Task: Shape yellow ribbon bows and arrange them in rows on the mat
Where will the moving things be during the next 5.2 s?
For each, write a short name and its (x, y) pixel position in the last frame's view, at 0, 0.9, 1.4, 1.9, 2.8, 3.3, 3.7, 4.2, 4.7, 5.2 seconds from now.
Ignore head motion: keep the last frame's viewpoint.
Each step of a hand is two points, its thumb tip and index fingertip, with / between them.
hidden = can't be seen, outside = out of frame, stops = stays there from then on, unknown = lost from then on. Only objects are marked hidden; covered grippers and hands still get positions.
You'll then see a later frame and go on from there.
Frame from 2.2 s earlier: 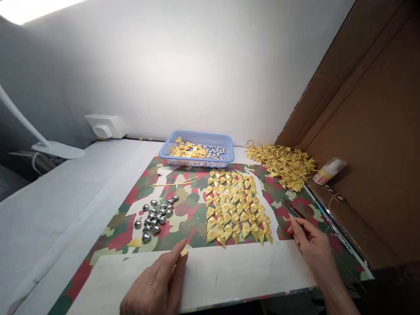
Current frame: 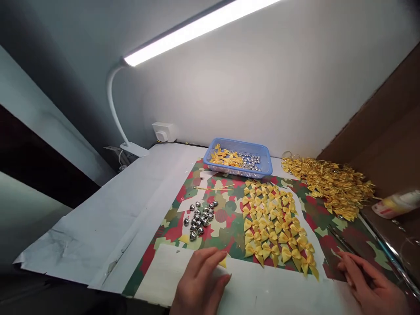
yellow ribbon bow: hidden hidden hidden (228, 231) (225, 265) (235, 260) (243, 291) (246, 285) (248, 295) (248, 289)
yellow ribbon bow: hidden hidden hidden (224, 226) (225, 254) (221, 255) (217, 257) stops
right hand: (343, 259)/(339, 258) (232, 158)/(231, 155) (232, 155)/(232, 152) (237, 230)/(233, 237) (235, 262)/(232, 266) (241, 274)/(238, 281) (250, 279)/(247, 277) (253, 285)/(250, 287) (251, 285)/(248, 291) (255, 282)/(249, 287)

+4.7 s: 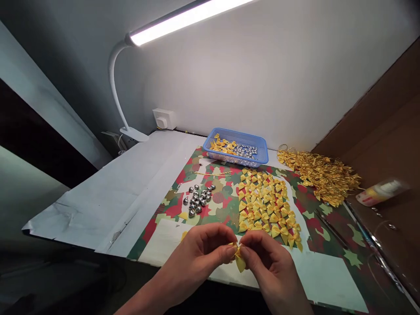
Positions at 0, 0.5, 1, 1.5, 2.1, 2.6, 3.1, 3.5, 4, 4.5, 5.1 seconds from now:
yellow ribbon bow: (238, 253) (238, 250) (234, 255) (234, 254) (231, 262) (234, 252) (235, 252) (232, 248) (235, 245) (232, 259) (238, 247)
left hand: (240, 246)/(241, 249) (238, 249)/(241, 243) (228, 250)/(230, 263) (231, 253)/(231, 261) (232, 255)/(228, 264) (236, 255)/(237, 247) (242, 255)/(234, 236) (246, 253)/(237, 243) (247, 250)/(238, 239) (241, 240)/(230, 260) (246, 251)/(237, 244)
right hand: (241, 246)/(238, 252) (244, 244)/(239, 249) (244, 249)/(242, 264) (245, 251)/(245, 265) (246, 255)/(241, 269) (241, 252)/(233, 256) (238, 239)/(235, 248) (232, 237)/(237, 256) (242, 238)/(241, 257) (241, 248)/(243, 271) (241, 244)/(238, 253)

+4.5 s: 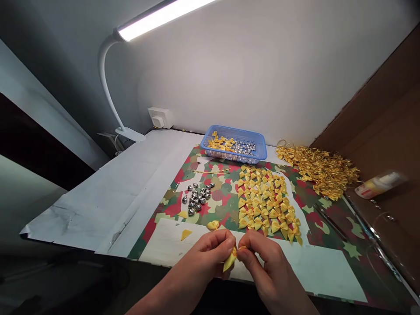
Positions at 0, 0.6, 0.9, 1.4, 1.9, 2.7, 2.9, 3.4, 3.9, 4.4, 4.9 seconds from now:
yellow ribbon bow: (232, 256) (237, 244) (235, 249) (235, 245) (235, 251) (231, 242) (227, 239) (234, 243) (231, 201) (228, 189) (229, 187)
left hand: (240, 237)/(229, 257) (246, 248)/(237, 241) (241, 246)/(237, 235) (239, 251)/(233, 244) (236, 233)/(232, 248) (236, 229)/(231, 244) (241, 243)/(232, 236) (239, 236)/(236, 237) (217, 218)/(213, 204) (187, 225)/(188, 220) (186, 227)/(188, 220)
right hand: (240, 245)/(243, 268) (240, 241)/(237, 250) (236, 236)/(239, 251) (240, 227)/(235, 227) (238, 231)/(243, 252) (233, 227)/(242, 249) (233, 226)/(241, 248) (234, 224)/(246, 245) (234, 193)/(240, 206) (231, 182)/(230, 185) (225, 241)/(216, 238)

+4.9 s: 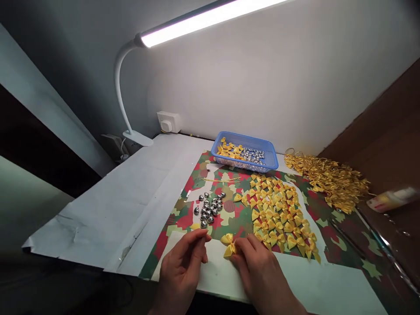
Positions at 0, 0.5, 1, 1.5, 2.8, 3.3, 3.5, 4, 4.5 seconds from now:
yellow ribbon bow: (229, 245) (260, 265) (286, 262) (274, 253) (269, 256) (271, 254) (273, 261) (270, 265) (274, 263)
left hand: (203, 240)/(205, 233) (254, 253)/(245, 242) (273, 253)/(264, 235) (271, 257)/(268, 235) (270, 260)/(267, 235) (270, 259)/(258, 232) (274, 263)/(264, 245) (265, 246)/(259, 274) (280, 261)/(266, 254)
right hand: (241, 255)/(232, 251) (266, 256)/(255, 251) (282, 252)/(274, 267) (274, 256)/(271, 259) (266, 248)/(268, 261) (269, 249)/(268, 261) (269, 242)/(269, 266) (270, 248)/(265, 268) (274, 243)/(261, 256)

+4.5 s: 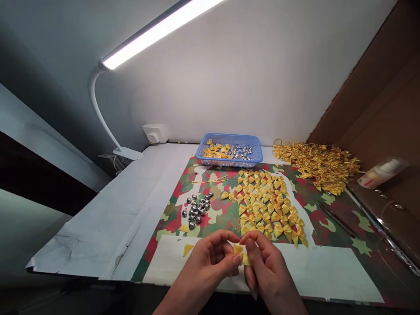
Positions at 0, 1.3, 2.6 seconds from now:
yellow ribbon bow: (241, 255) (234, 261) (231, 256)
left hand: (250, 253)/(243, 248) (244, 263)/(239, 243) (243, 260)/(235, 236)
right hand: (248, 236)/(241, 250) (240, 250)/(242, 267) (234, 247)/(235, 256)

